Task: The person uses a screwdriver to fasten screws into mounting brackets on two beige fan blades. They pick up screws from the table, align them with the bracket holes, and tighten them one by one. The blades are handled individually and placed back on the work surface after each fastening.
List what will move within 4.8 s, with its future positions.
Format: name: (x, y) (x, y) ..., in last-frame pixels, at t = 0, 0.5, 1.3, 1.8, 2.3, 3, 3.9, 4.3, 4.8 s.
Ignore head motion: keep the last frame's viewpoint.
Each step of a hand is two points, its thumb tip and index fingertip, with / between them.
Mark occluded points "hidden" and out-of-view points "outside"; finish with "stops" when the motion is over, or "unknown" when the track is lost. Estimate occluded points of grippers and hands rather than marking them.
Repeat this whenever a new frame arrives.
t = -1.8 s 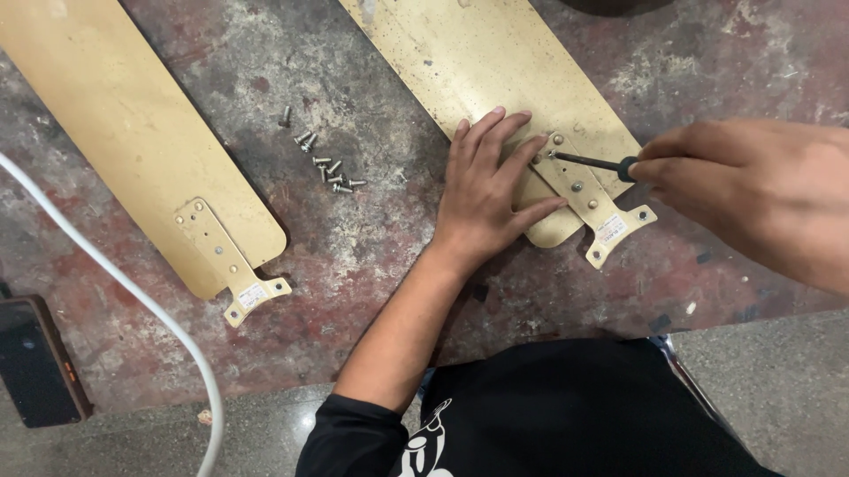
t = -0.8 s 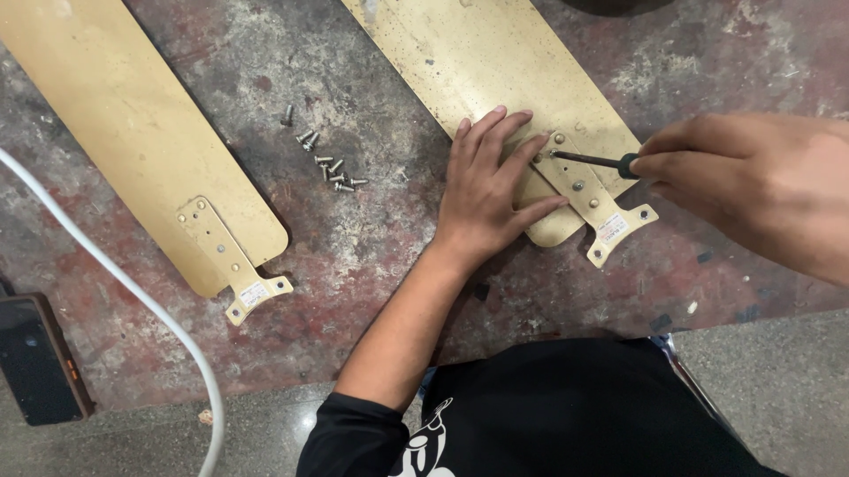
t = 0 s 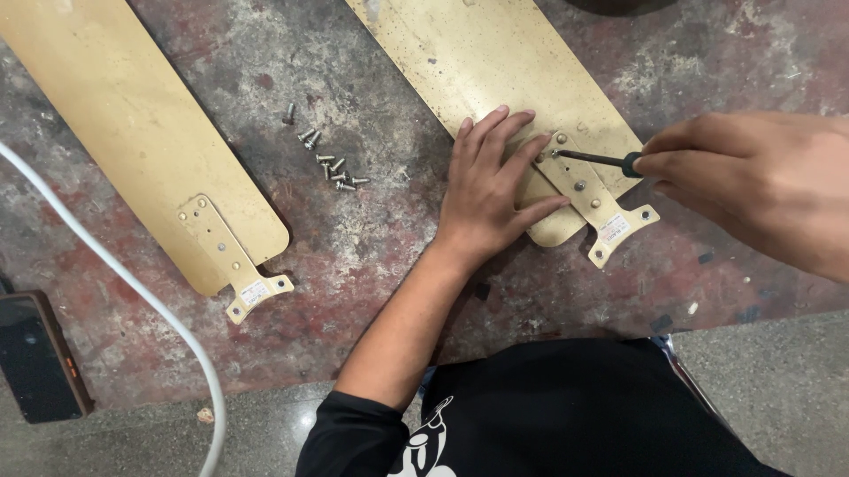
dark green screwdriver: (630, 164) (623, 146) (608, 144) (635, 153) (614, 158) (619, 153) (606, 148) (595, 166) (606, 148)
left hand: (566, 209)/(544, 139) (568, 209)/(546, 138) (569, 209)/(546, 138) (585, 209)/(562, 138) (562, 209)/(542, 141) (571, 208)/(549, 139) stops
right hand: (670, 195)/(656, 165) (658, 145)/(624, 114) (652, 159)/(622, 125) (677, 182)/(692, 146) (662, 171)/(717, 142) (669, 182)/(672, 146) (649, 184)/(709, 148) (629, 199)/(665, 150) (643, 171)/(700, 131)

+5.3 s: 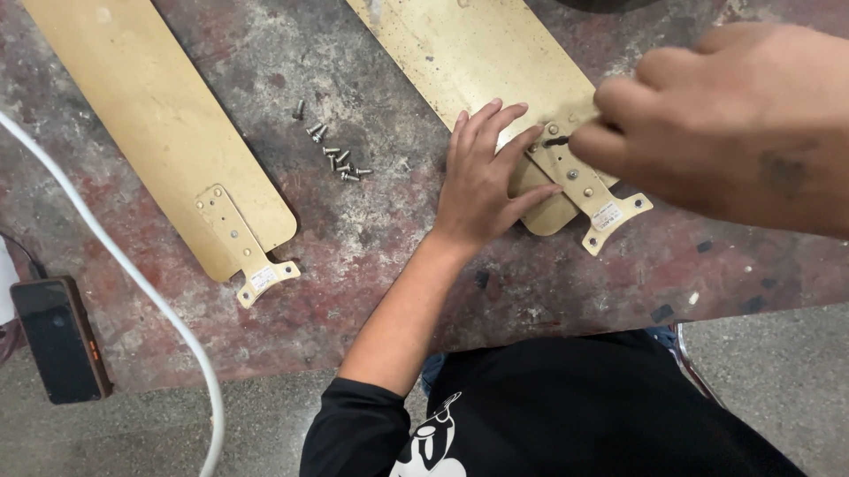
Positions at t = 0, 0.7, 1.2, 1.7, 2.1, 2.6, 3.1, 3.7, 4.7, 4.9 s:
dark green screwdriver: (562, 139) (586, 130) (590, 138) (597, 135) (608, 142) (552, 147) (579, 151) (587, 157) hidden hidden
left hand: (560, 197)/(537, 130) (560, 196)/(537, 131) (560, 196)/(539, 130) (561, 197)/(540, 129) (562, 195)/(541, 129) (558, 195)/(538, 132) (558, 194)/(537, 134) (561, 198)/(539, 127) (546, 156)/(547, 142) (546, 154)/(552, 132)
right hand: (630, 164)/(611, 118) (622, 145)/(633, 100) (640, 147)/(634, 114) (654, 145)/(702, 110) (684, 157)/(714, 155) (628, 127)/(649, 105) (614, 177)/(603, 159) (614, 144)/(621, 161) (619, 163)/(572, 241) (584, 113)/(523, 164)

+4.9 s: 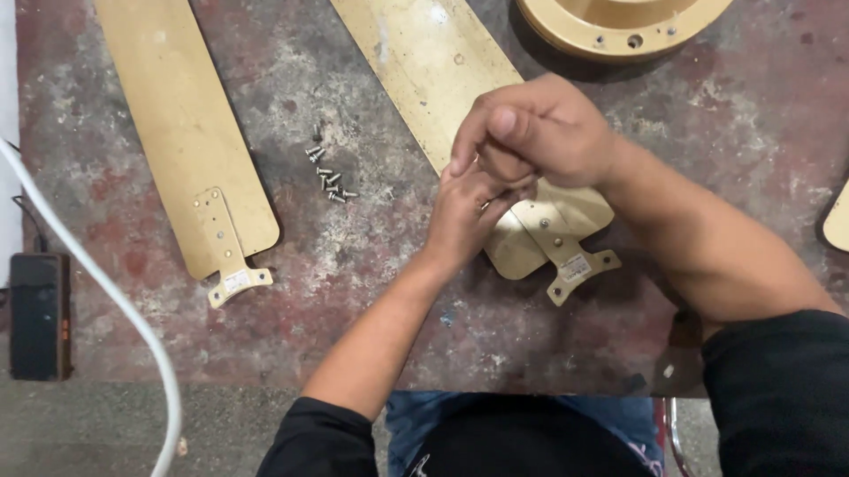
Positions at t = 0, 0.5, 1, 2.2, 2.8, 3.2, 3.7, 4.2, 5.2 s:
dark green screwdriver: hidden (553, 161) hidden (496, 146) (497, 151) (498, 155) (509, 180) (518, 200) (521, 210)
left hand: (512, 200)/(517, 182) (589, 168)/(578, 135) (517, 267)/(513, 156) (513, 264)/(506, 147) (512, 267)/(508, 156) (508, 275)/(500, 162) (498, 278)/(498, 162) (489, 280)/(488, 167) (463, 193)/(396, 108)
right hand: (503, 139)/(470, 184) (508, 115)/(457, 139) (492, 146)/(475, 199) (508, 154)/(471, 176) (515, 143)/(501, 167) (516, 84)/(489, 90) (540, 196)/(548, 171) (537, 227)/(535, 185) (564, 239)/(534, 211)

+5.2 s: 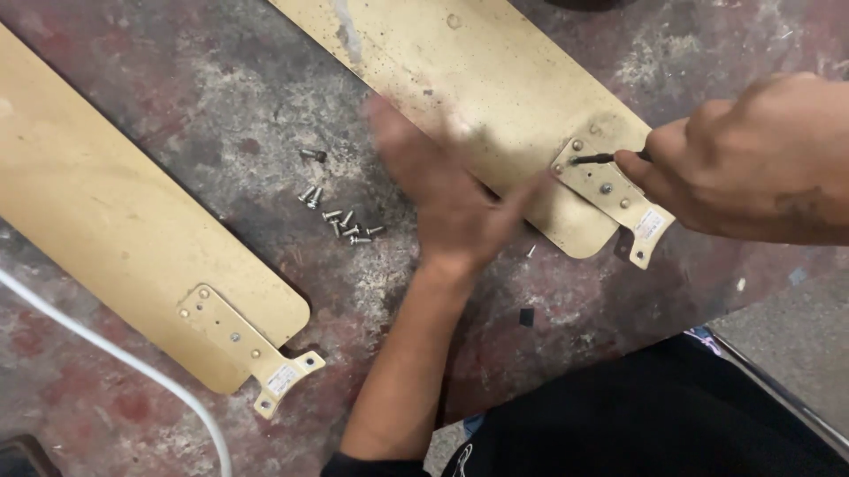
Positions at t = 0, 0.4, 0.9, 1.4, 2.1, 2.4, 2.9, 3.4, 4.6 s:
dark green screwdriver: (608, 158) (634, 154) (602, 155) (599, 155) (617, 153) (587, 151) (592, 150) (611, 166) (755, 196)
speckled beige fan blade with bracket: (484, 82) (507, 92) (504, 88) (489, 88) (487, 88) (458, 78) (461, 77) (472, 85) (560, 158)
left hand: (563, 164)/(445, 71) (452, 149)/(405, 117) (497, 146)/(443, 112) (490, 149)/(439, 117) (489, 149)/(435, 117) (482, 153)/(432, 117) (487, 148)/(430, 117) (490, 157)/(428, 114) (598, 288)/(531, 257)
right hand: (682, 180)/(626, 155) (718, 148)/(653, 148) (669, 171)/(628, 140) (641, 187)/(675, 164) (648, 162)/(641, 149) (638, 184)/(684, 121) (613, 149)/(691, 162) (665, 197)/(630, 158) (762, 214)/(738, 193)

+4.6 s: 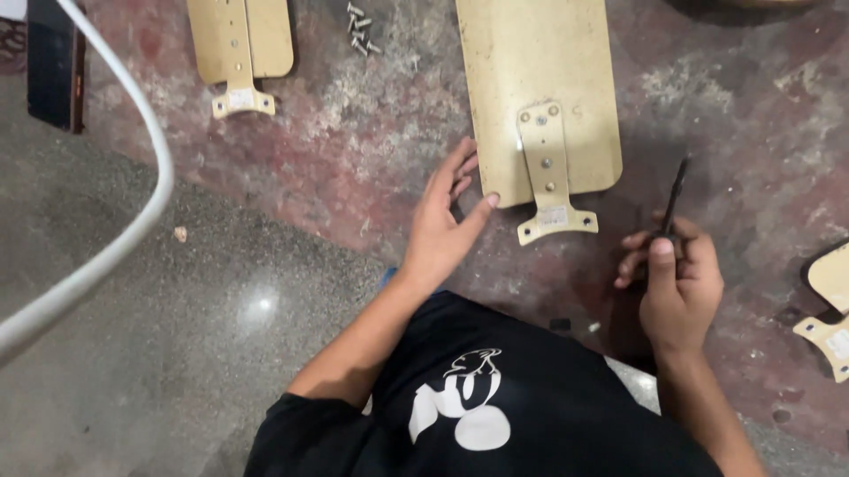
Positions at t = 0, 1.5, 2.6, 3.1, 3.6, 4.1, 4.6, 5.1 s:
dark green screwdriver: (667, 228) (593, 213) (532, 215) (622, 196) (593, 192) (540, 180) (539, 190) (576, 208)
speckled beige fan blade with bracket: (541, 80) (518, 106) (526, 121) (526, 128) (520, 121) (524, 129) stops
left hand: (493, 199)/(464, 138) (474, 169)/(494, 162) (478, 172)/(486, 160) (477, 188)/(457, 138) (490, 253)/(436, 105) (477, 260)/(465, 203) (483, 248)/(465, 227) (480, 258)/(460, 239)
right hand: (659, 242)/(659, 220) (587, 214)/(597, 199) (529, 232)/(551, 227) (639, 219)/(619, 201) (643, 193)/(582, 217) (633, 205)/(596, 216) (589, 235)/(587, 241) (620, 217)/(633, 228)

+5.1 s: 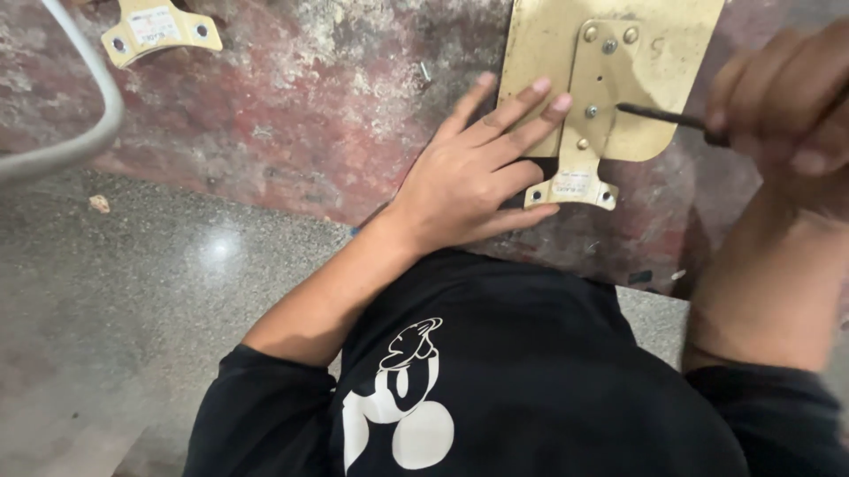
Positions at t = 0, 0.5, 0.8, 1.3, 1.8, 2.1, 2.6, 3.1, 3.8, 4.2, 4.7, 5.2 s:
dark green screwdriver: (710, 129) (689, 102) (665, 86) (656, 66) (682, 101) (672, 81) (681, 99) (685, 80) (665, 97) (656, 118) (679, 113) (650, 122)
right hand: (803, 143)/(809, 156) (775, 132)/(844, 151) (795, 89)/(804, 135) outside/(789, 143) (790, 113)/(667, 102) (762, 109)/(741, 109) (740, 143)/(747, 124) (744, 99)/(753, 66) (703, 156)/(701, 145) (702, 169)/(702, 163) (720, 132)/(699, 138) (681, 231)/(658, 178)

